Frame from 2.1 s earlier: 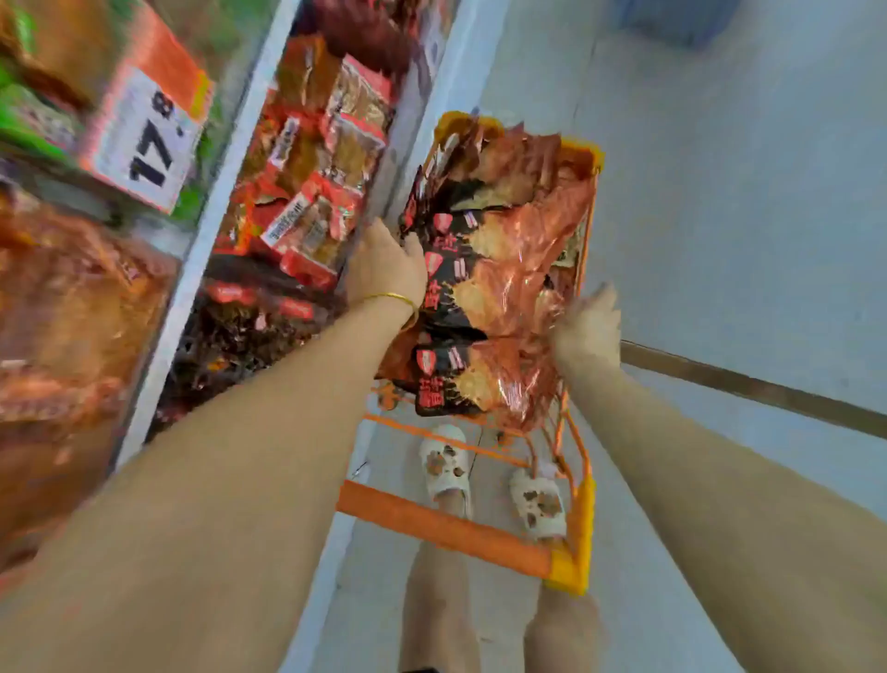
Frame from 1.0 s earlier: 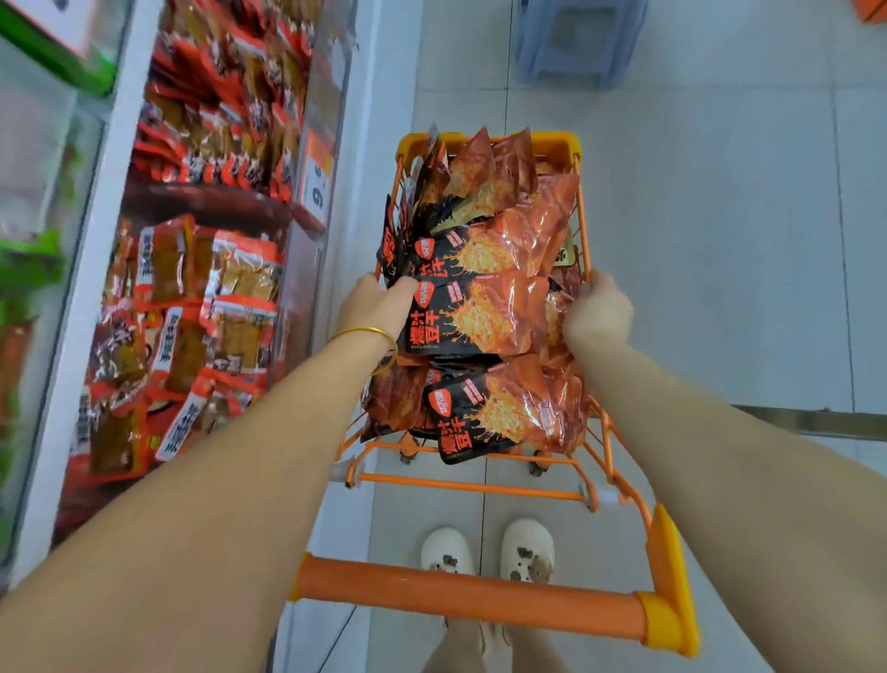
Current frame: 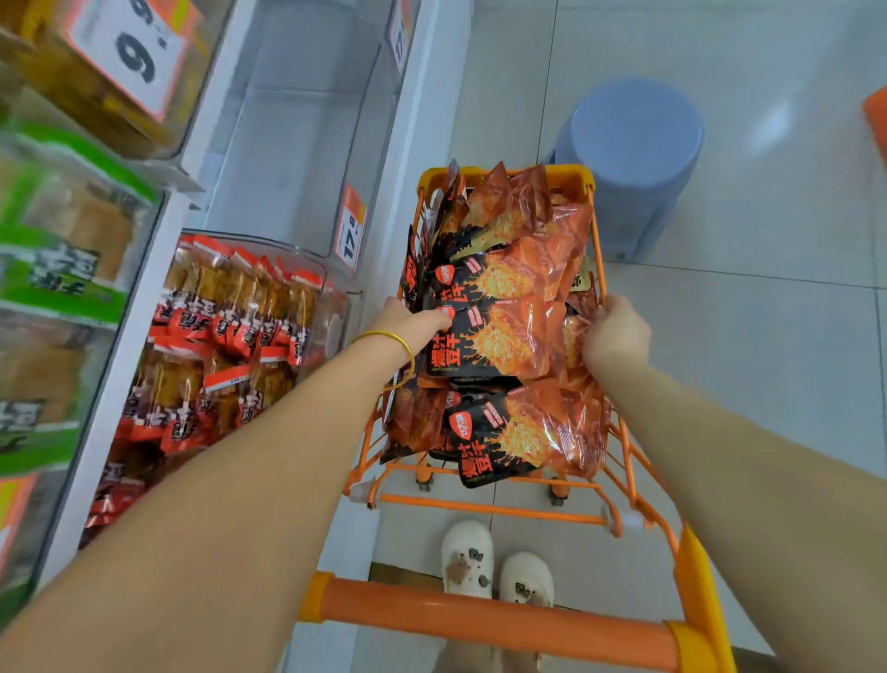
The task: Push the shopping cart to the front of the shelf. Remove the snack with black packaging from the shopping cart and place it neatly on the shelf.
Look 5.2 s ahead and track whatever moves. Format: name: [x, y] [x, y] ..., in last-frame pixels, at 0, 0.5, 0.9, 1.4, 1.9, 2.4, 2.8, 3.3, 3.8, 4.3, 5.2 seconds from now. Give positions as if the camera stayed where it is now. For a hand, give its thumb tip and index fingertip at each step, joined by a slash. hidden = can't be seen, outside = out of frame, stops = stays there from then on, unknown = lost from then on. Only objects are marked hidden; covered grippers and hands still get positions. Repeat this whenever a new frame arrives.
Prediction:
orange shopping cart: [499, 377] [488, 311] [490, 274] [472, 253] [489, 246] [501, 229] [495, 227] [441, 224] [444, 223] [453, 218] [453, 218]
black and orange snack packet: hidden hidden hidden hidden hidden hidden hidden [422, 4] outside outside outside
clear plastic shelf bin: [291, 160] [291, 160] [291, 160] [291, 160] [291, 160] [291, 160] [291, 160] [291, 160] [291, 160] [291, 160] [287, 120]
left hand: [450, 311]/[400, 298] [450, 187]/[409, 192] [449, 110]/[409, 132] [454, 58]/[397, 82] [456, 35]/[406, 62] [443, 27]/[391, 51] [419, 28]/[389, 70] [416, 40]/[397, 81] [413, 35]/[400, 82] [390, 41]/[394, 88] [363, 81]/[359, 88]
right hand: [610, 317]/[598, 310] [597, 190]/[582, 195] [591, 128]/[579, 138] [577, 73]/[566, 87] [569, 37]/[582, 58] outside [418, 12]/[394, 24] [420, 32]/[395, 32] [426, 23]/[402, 23] outside [379, 6]/[373, 9]

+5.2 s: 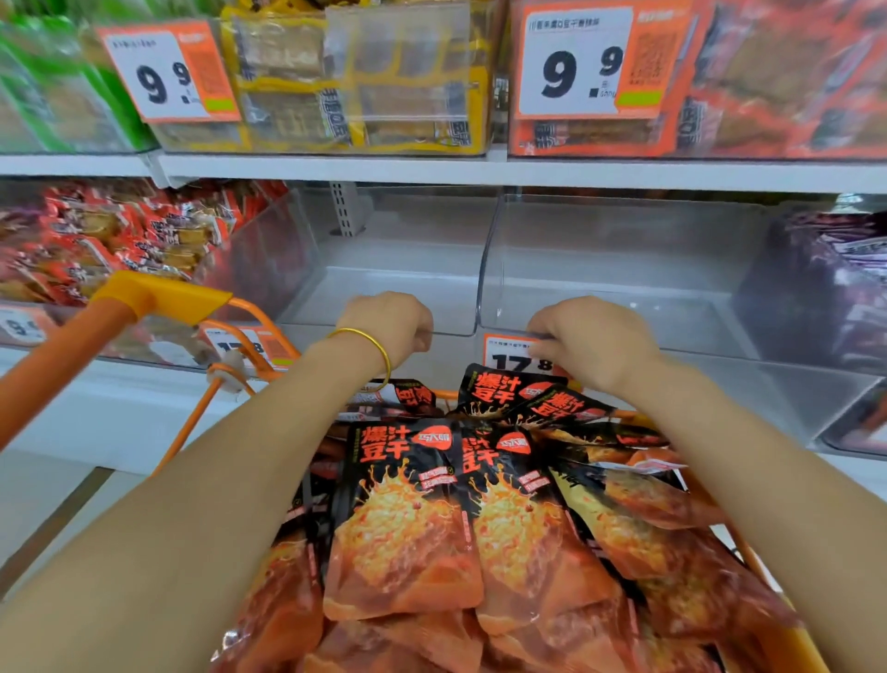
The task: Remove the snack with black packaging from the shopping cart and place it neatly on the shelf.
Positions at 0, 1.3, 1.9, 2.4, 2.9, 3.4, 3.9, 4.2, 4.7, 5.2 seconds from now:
black and orange snack packet: [499, 393] [499, 393] [529, 363] [569, 288] [533, 263] [534, 261] [555, 258] [555, 258] [555, 258] hidden
black and orange snack packet: [557, 411] [557, 411] [557, 411] [557, 411] [557, 411] [557, 411] [557, 411] [549, 392] [571, 277] [535, 272]
clear plastic shelf bin: [381, 278] [366, 299] [376, 292] stops
left hand: [422, 334]/[427, 336] [425, 342]/[439, 344] [509, 303]/[505, 309] [510, 285]/[503, 235] [501, 286]/[504, 261] [499, 288]/[509, 250] [600, 360]/[579, 348] [566, 355]/[561, 359] [527, 273]/[505, 234] [491, 303]/[513, 261]
right hand: [524, 334]/[533, 334] [529, 343]/[534, 364] [586, 268]/[544, 322] [562, 310]/[567, 287] [538, 275]/[554, 289] [560, 304]/[537, 278] [577, 306]/[586, 328] [595, 311]/[588, 344] [566, 298]/[566, 284] [538, 288]/[552, 285]

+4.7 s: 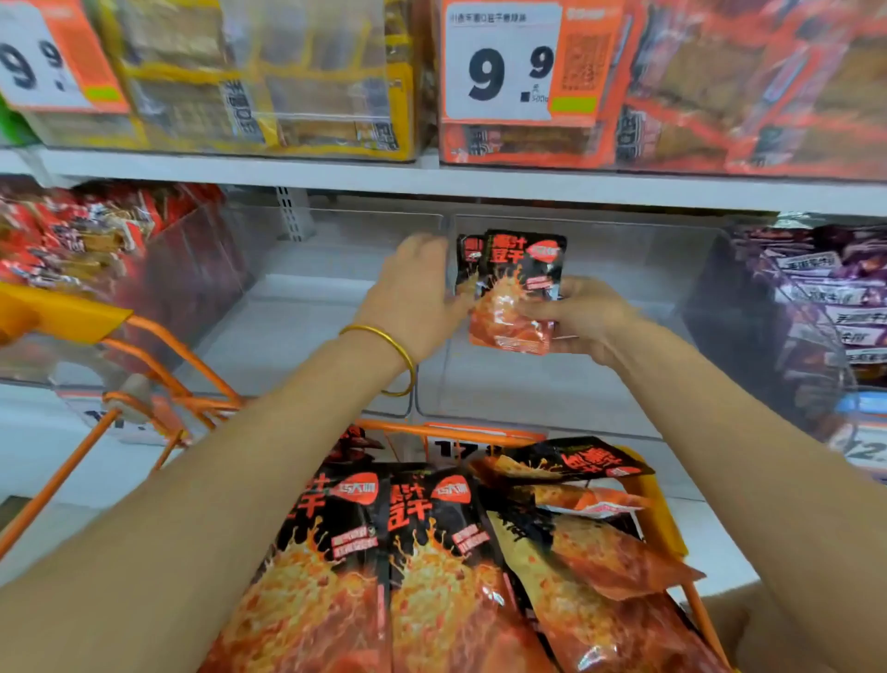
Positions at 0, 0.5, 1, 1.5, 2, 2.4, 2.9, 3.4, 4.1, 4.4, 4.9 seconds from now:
black and orange snack packet: [517, 291] [487, 283] [486, 279] [485, 284] [485, 284] [485, 284] [485, 284] hidden hidden hidden hidden
black and orange snack packet: [561, 461] [561, 461] [561, 461] [561, 461] [531, 408] [484, 294] [487, 297] [485, 287] stops
black and orange snack packet: [579, 498] [579, 498] [579, 498] [579, 498] [579, 498] [579, 498] [579, 498] [579, 498] [579, 498] [579, 498] [562, 466]
left hand: [467, 289]/[445, 246] [431, 320]/[456, 275] [437, 320]/[456, 282] [449, 354]/[469, 349] [531, 412]/[523, 384] [475, 273]/[459, 272] [433, 322]/[447, 287] [428, 320]/[447, 288] [440, 322]/[452, 281] [448, 328]/[463, 283] [513, 414]/[528, 397]
right hand: [511, 314]/[512, 299] [490, 300]/[505, 296] [484, 298]/[513, 286] [503, 372]/[527, 384] [528, 375]/[536, 382] [505, 324]/[525, 322] [498, 317]/[513, 317] [499, 299]/[514, 289] [484, 310]/[520, 296] [483, 328]/[493, 325] [560, 463]/[586, 462]

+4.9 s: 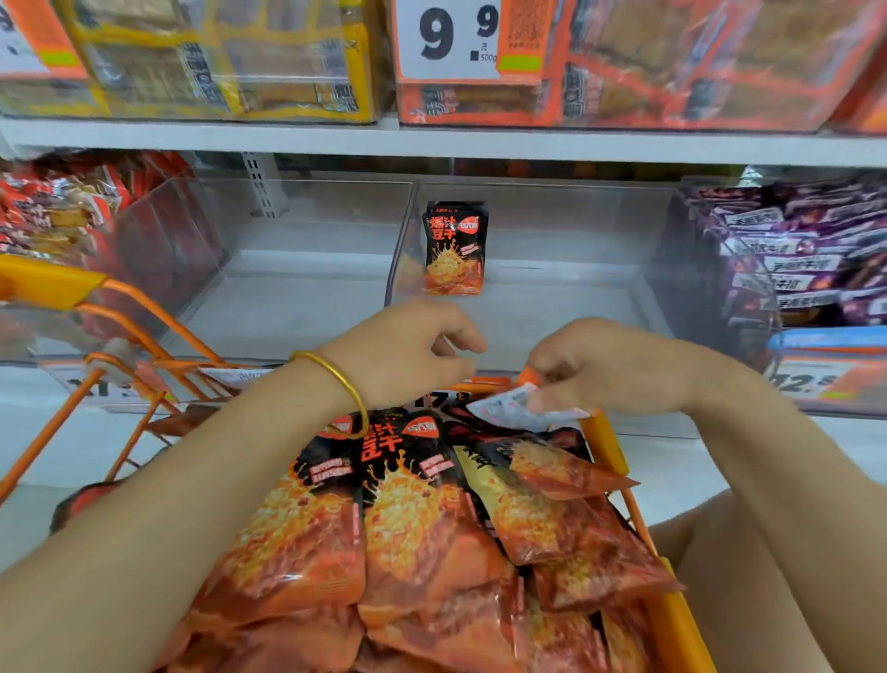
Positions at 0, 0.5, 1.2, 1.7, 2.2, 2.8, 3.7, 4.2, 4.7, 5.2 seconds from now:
black and orange snack packet: [524, 407] [480, 356] [477, 272] [455, 258] [452, 257] [454, 261] [454, 261] hidden hidden hidden
black and orange snack packet: [552, 468] [552, 468] [552, 468] [552, 468] [552, 468] [564, 477] [492, 319] [453, 255] stops
left hand: [475, 359]/[489, 344] [468, 298]/[466, 311] [421, 281]/[414, 239] [395, 298]/[421, 260] [405, 289]/[420, 241] [444, 352]/[461, 344] [450, 271]/[452, 262] [416, 284]/[425, 235] [402, 279]/[430, 235] [413, 284]/[427, 237]
right hand: [518, 400]/[543, 400] [536, 259]/[488, 307] [474, 283]/[481, 267] [462, 268]/[480, 257] [455, 279]/[489, 261] [486, 455]/[521, 431] [495, 316]/[472, 310] [452, 275]/[460, 256] [454, 270]/[485, 257] [454, 284]/[489, 270]

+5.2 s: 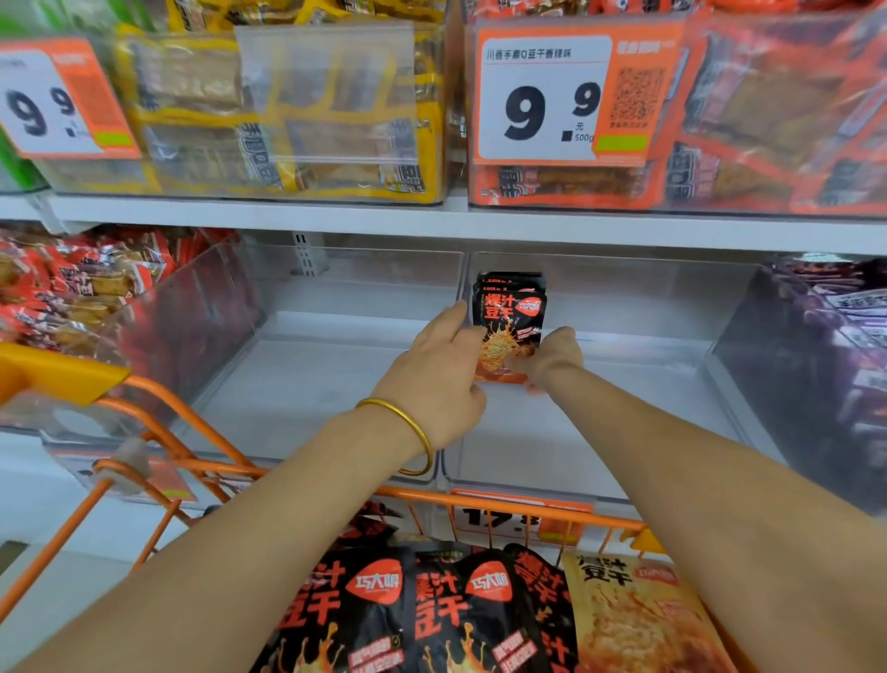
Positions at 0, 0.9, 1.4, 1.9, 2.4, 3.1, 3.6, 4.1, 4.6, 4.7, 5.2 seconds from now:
black and orange snack packet: [509, 333] [566, 408] [566, 408] [566, 408] hidden hidden hidden hidden hidden hidden hidden
black and orange snack packet: [468, 624] [468, 624] [489, 625] [529, 430] [509, 339] [506, 340] stops
yellow and orange snack packet: [638, 617] [638, 617] [638, 617] [638, 617] [638, 617] [638, 617] [643, 622] [614, 471] [359, 394] [347, 394] [335, 380]
left hand: [470, 374]/[486, 318] [466, 462]/[484, 443] [469, 497]/[473, 488] [497, 359]/[495, 339] [461, 377]/[480, 327] [470, 385]/[484, 310] [534, 432]/[563, 379] [497, 394]/[503, 418] [319, 359]/[311, 321] [300, 358]/[293, 317] [254, 408]/[250, 365]
right hand: [504, 358]/[544, 344] [507, 487]/[507, 488] [477, 599]/[491, 548] [547, 459]/[527, 432] [503, 355]/[520, 335] [501, 359]/[544, 344] [596, 565]/[612, 543] [614, 470]/[686, 481] [365, 338]/[371, 352] [334, 369]/[343, 396] [321, 376]/[326, 367]

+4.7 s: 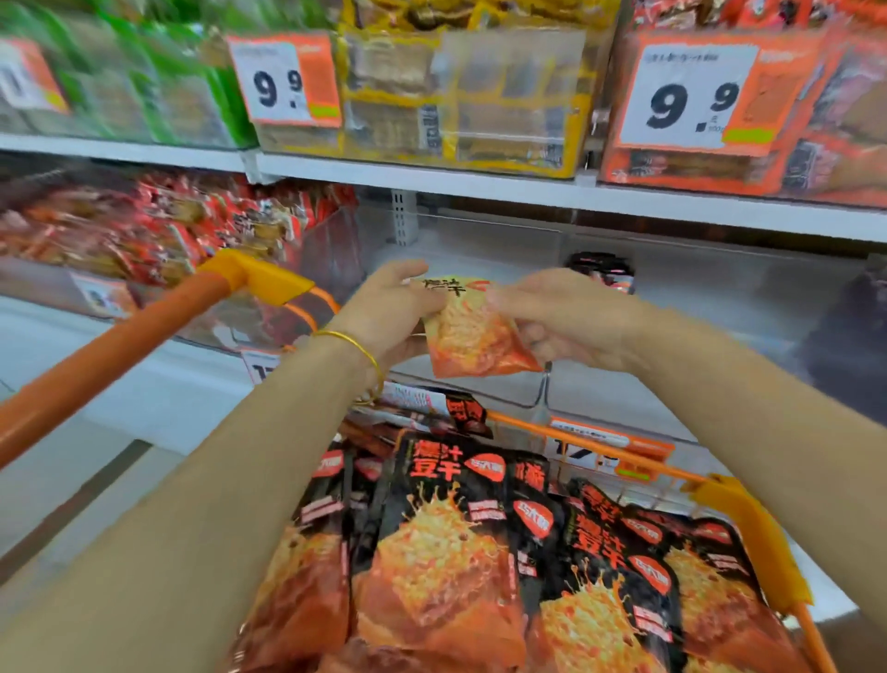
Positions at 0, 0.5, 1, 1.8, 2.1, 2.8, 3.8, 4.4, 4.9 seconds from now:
yellow and orange snack packet: [474, 329] [445, 325] [439, 340] [431, 308] [406, 283] [377, 270] stops
black and orange snack packet: [603, 611] [603, 611] [603, 611] [603, 611] [603, 611] [603, 611] [603, 611] [514, 587] [573, 406]
clear plastic shelf bin: [437, 284] [431, 295] [431, 296] [424, 306] [435, 312] [423, 311] stops
left hand: [447, 293]/[436, 264] [393, 334]/[387, 302] [390, 335]/[378, 344] [401, 379]/[394, 387] [367, 343]/[356, 332] [376, 359]/[359, 355] [391, 325]/[379, 310] [443, 413]/[453, 387] [589, 387]/[587, 376]
right hand: [478, 302]/[484, 322] [442, 318]/[443, 313] [441, 321]/[467, 327] [433, 292]/[446, 290] [409, 287]/[422, 274] [389, 276]/[404, 271] [413, 290]/[411, 273] [496, 581]/[496, 481] [616, 376]/[605, 357]

